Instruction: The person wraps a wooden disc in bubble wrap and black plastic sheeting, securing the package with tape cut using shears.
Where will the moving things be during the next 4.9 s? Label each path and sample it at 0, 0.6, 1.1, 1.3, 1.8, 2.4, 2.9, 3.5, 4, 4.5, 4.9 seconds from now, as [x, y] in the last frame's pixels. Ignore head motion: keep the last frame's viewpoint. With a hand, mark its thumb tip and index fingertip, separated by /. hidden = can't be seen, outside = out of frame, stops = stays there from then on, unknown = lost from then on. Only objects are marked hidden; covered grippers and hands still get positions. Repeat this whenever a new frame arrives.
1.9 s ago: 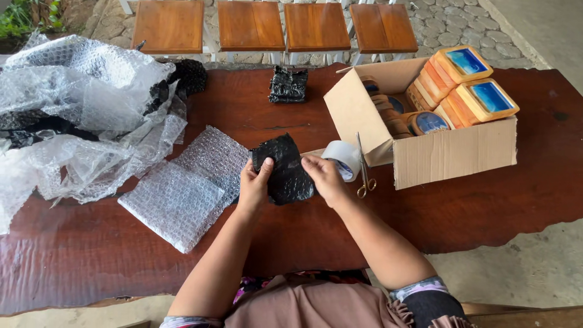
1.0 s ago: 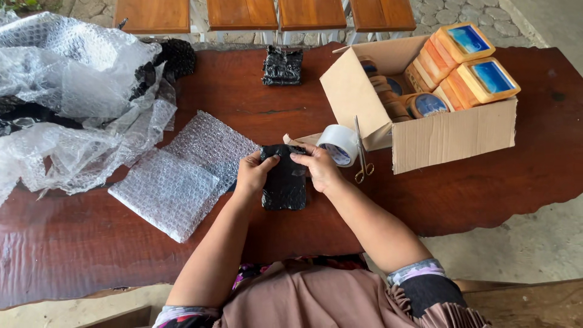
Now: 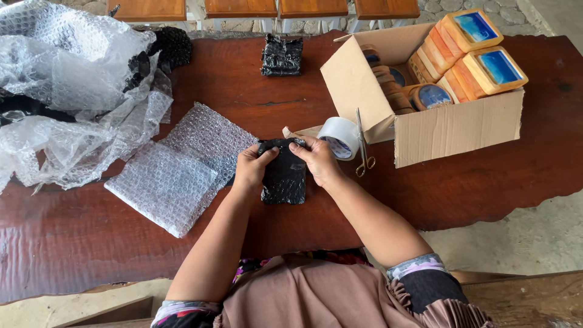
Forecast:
black plastic-wrapped package: [283, 172] [283, 171] [287, 169] [288, 171] [287, 168] [286, 165] [288, 167] [288, 170] [293, 170] stops
left hand: [280, 149]/[275, 151] [277, 149]/[274, 151] [283, 145]/[280, 151] [292, 145]/[285, 149] [286, 153]/[277, 148] [301, 178]/[292, 143] [297, 175]/[287, 145] [300, 171]/[286, 141] [293, 159]/[270, 147] [289, 156]/[279, 148] [294, 157]/[287, 152]
right hand: [284, 141]/[285, 140] [285, 148]/[285, 138] [294, 146]/[297, 133] [296, 145]/[300, 145] [302, 152]/[312, 142] [297, 168]/[298, 160] [308, 159]/[308, 150] [294, 163]/[298, 156] [303, 150]/[307, 151] stops

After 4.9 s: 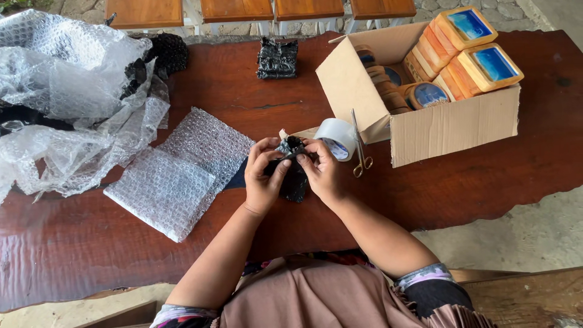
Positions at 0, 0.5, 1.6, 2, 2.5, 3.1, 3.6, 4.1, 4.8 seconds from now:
black plastic-wrapped package: [291, 171] [291, 172] [290, 173] [286, 174] [286, 182] [283, 185] [282, 179] [284, 171] [286, 182]
left hand: [289, 159]/[282, 155] [286, 157]/[285, 157] [285, 158]/[273, 136] [286, 154]/[286, 149] [287, 165]/[287, 150] [279, 164]/[280, 155] [276, 162]/[275, 147] [278, 164]/[263, 129] [276, 164]/[281, 158]
right hand: [298, 152]/[303, 154] [300, 151]/[304, 161] [294, 154]/[298, 145] [293, 152]/[294, 145] [290, 156]/[292, 147] [287, 164]/[284, 160] [292, 152]/[286, 138] [291, 159]/[291, 130] [284, 174]/[286, 159]

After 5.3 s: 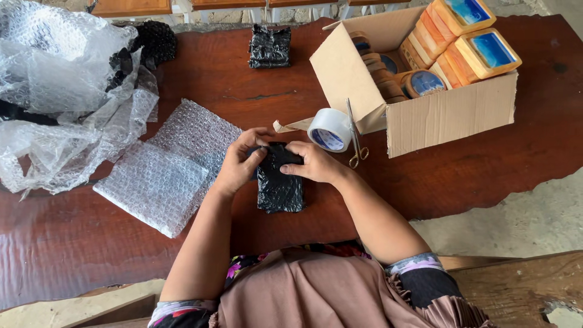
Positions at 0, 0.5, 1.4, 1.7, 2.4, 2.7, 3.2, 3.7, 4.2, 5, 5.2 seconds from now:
black plastic-wrapped package: [280, 178] [278, 170] [265, 145] [264, 144] [263, 142] [263, 142] [258, 139] [265, 143] [267, 141] [284, 166] [284, 167]
left hand: [267, 149]/[270, 148] [273, 150]/[264, 142] [254, 128]/[251, 140] [251, 127]/[255, 137] [248, 127]/[250, 135] [254, 128]/[255, 136] [245, 125]/[244, 133] [257, 131]/[250, 134] [266, 140]/[257, 128] [280, 142]/[276, 145] [280, 144]/[275, 147]
right hand: [280, 170]/[283, 160] [284, 154]/[292, 138] [276, 166]/[282, 126] [273, 171]/[280, 130] [273, 164]/[283, 126] [277, 163]/[281, 129] [284, 160]/[282, 125] [278, 160]/[282, 151] [282, 159]/[284, 148] [282, 141]/[284, 132] [284, 144]/[289, 138]

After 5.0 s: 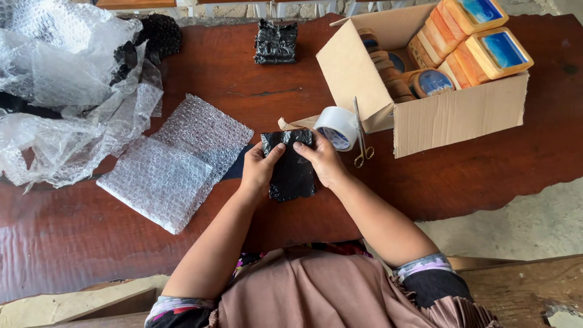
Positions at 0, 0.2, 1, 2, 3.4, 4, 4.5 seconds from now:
left hand: [286, 141]/[282, 144] [285, 143]/[281, 146] [278, 150]/[282, 140] [280, 150]/[284, 143] [271, 147]/[275, 141] [288, 149]/[285, 140] [352, 146]/[349, 110]
right hand: [288, 140]/[291, 131] [290, 143]/[295, 137] [298, 149]/[294, 134] [300, 154]/[292, 145] [293, 146]/[302, 141] [360, 164]/[369, 143] [356, 162]/[362, 150]

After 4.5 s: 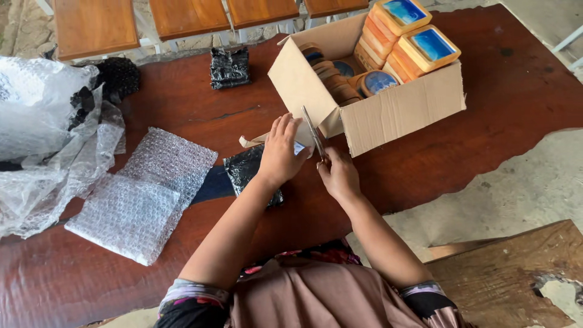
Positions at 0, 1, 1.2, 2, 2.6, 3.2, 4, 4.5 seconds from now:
roll of clear tape: [299, 138] [300, 136] [301, 137] [311, 147] [312, 149] [311, 151] stops
metal shears with brass handles: [316, 140] [326, 140] [324, 140] [322, 138] [321, 148] [329, 137] [330, 123] [353, 155]
left hand: [310, 151]/[301, 119] [312, 153]/[301, 122] [315, 154]/[303, 125] [313, 153]/[297, 130] [320, 159]/[303, 135] [306, 140]/[298, 112] [311, 135]/[311, 135] [300, 150]/[313, 131]
right hand: [319, 166]/[323, 154] [335, 158]/[340, 154] [334, 160]/[338, 158] [326, 166]/[330, 161] [334, 178]/[336, 173] [346, 161]/[352, 152] [352, 145]/[353, 123] [368, 190]/[374, 169]

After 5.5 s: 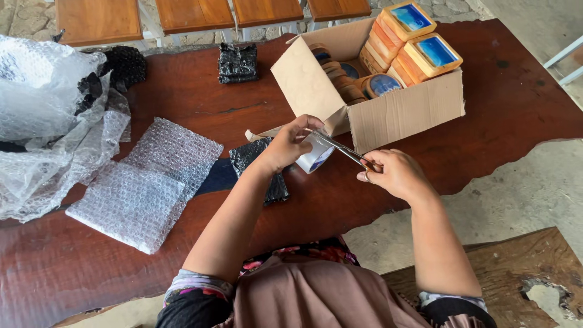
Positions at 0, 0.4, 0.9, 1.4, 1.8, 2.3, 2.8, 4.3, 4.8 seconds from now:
roll of clear tape: [314, 153] [315, 153] [316, 152] [317, 153] [319, 152] [318, 150] [318, 150] [282, 128] [267, 113]
metal shears with brass handles: [346, 151] [346, 150] [358, 146] [350, 151] [344, 150] [344, 154] [344, 154] [300, 146] [281, 133]
left hand: [310, 146]/[325, 122] [313, 149]/[328, 123] [311, 150]/[319, 120] [316, 141]/[324, 123] [317, 148]/[328, 139] [314, 136]/[317, 117] [320, 126]/[296, 101] [249, 167]/[254, 159] [249, 167]/[254, 159]
right hand: [364, 181]/[365, 167] [369, 179]/[369, 169] [376, 180]/[378, 165] [363, 174]/[365, 158] [361, 176]/[361, 160] [360, 173]/[360, 156] [360, 183]/[359, 159] [315, 159]/[323, 156] [297, 143]/[306, 141]

